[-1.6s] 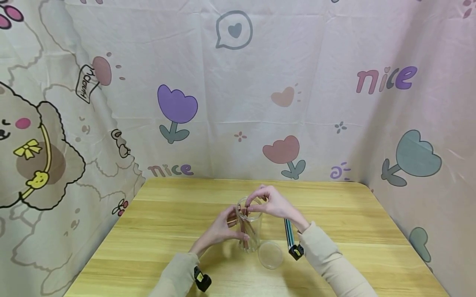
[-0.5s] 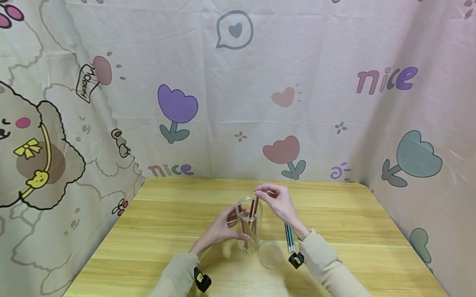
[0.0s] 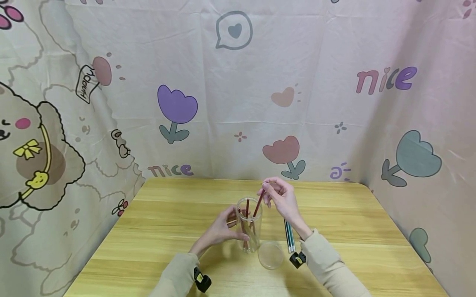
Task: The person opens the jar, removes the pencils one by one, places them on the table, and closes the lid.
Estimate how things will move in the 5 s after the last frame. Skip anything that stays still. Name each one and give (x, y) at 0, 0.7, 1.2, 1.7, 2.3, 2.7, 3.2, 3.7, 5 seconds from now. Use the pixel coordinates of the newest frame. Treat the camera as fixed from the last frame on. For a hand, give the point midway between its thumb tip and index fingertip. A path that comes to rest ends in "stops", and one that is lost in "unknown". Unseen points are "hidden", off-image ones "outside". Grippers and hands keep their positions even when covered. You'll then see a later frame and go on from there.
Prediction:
red pencil: (257, 209) (261, 198) (271, 189) (282, 183) (291, 178) (295, 182) (297, 186) (299, 194) (299, 207)
right hand: (258, 186) (263, 181) (279, 170) (291, 161) (297, 161) (298, 162) (296, 166) (295, 173) (292, 190)

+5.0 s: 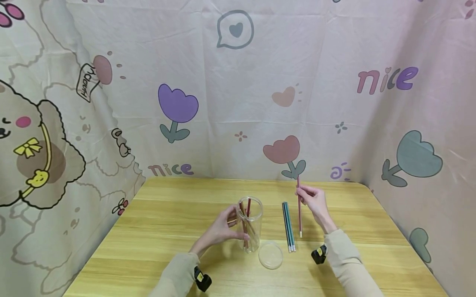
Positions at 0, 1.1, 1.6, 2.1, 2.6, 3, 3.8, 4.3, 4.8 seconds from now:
red pencil: (300, 207) (296, 219) (295, 222) (294, 223) (294, 225) stops
right hand: (293, 190) (289, 203) (289, 207) (287, 209) (287, 211) (287, 212) (288, 212) (288, 207) (284, 200)

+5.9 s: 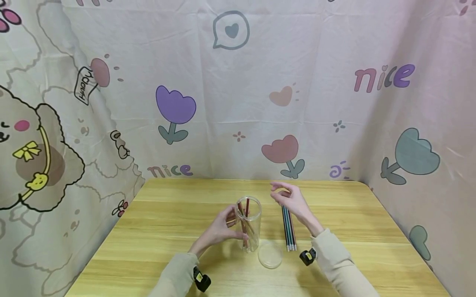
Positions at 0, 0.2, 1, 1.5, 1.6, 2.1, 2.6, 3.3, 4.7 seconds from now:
red pencil: (246, 221) (246, 221) (246, 221) (246, 221) (246, 221) (246, 221) (246, 221) (246, 222) (254, 215)
right hand: (267, 191) (264, 190) (249, 199) (245, 201) (245, 201) (245, 203) (243, 207) (242, 208) (255, 190)

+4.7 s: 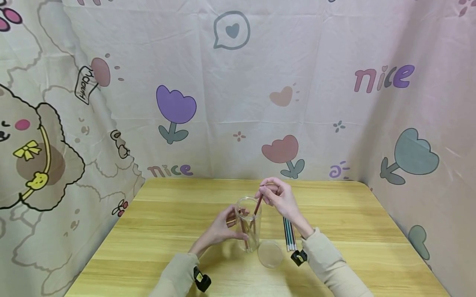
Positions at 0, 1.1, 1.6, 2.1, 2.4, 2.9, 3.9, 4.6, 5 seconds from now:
red pencil: (254, 214) (266, 193) (275, 187) (286, 180) (288, 180) (296, 181) (300, 194) (301, 202) (300, 206)
right hand: (256, 190) (275, 175) (289, 165) (302, 160) (302, 159) (305, 161) (299, 171) (297, 179) (295, 185)

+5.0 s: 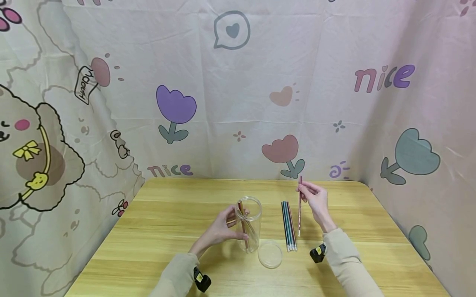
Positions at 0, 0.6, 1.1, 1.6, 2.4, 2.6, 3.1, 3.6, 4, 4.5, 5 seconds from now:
red pencil: (300, 206) (299, 213) (297, 217) (296, 220) stops
right hand: (295, 185) (292, 193) (292, 198) (291, 201) (290, 208) (290, 209) (289, 211) (289, 212) (289, 212) (289, 209) (285, 200)

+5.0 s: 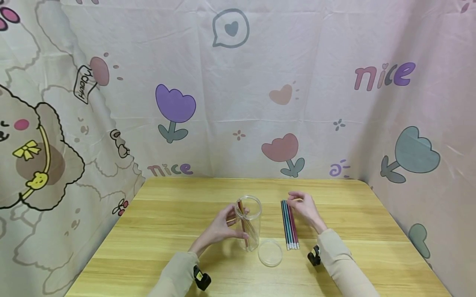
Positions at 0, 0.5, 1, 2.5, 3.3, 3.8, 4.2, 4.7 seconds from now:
right hand: (285, 199) (279, 193) (272, 188) (247, 203) (237, 207) stops

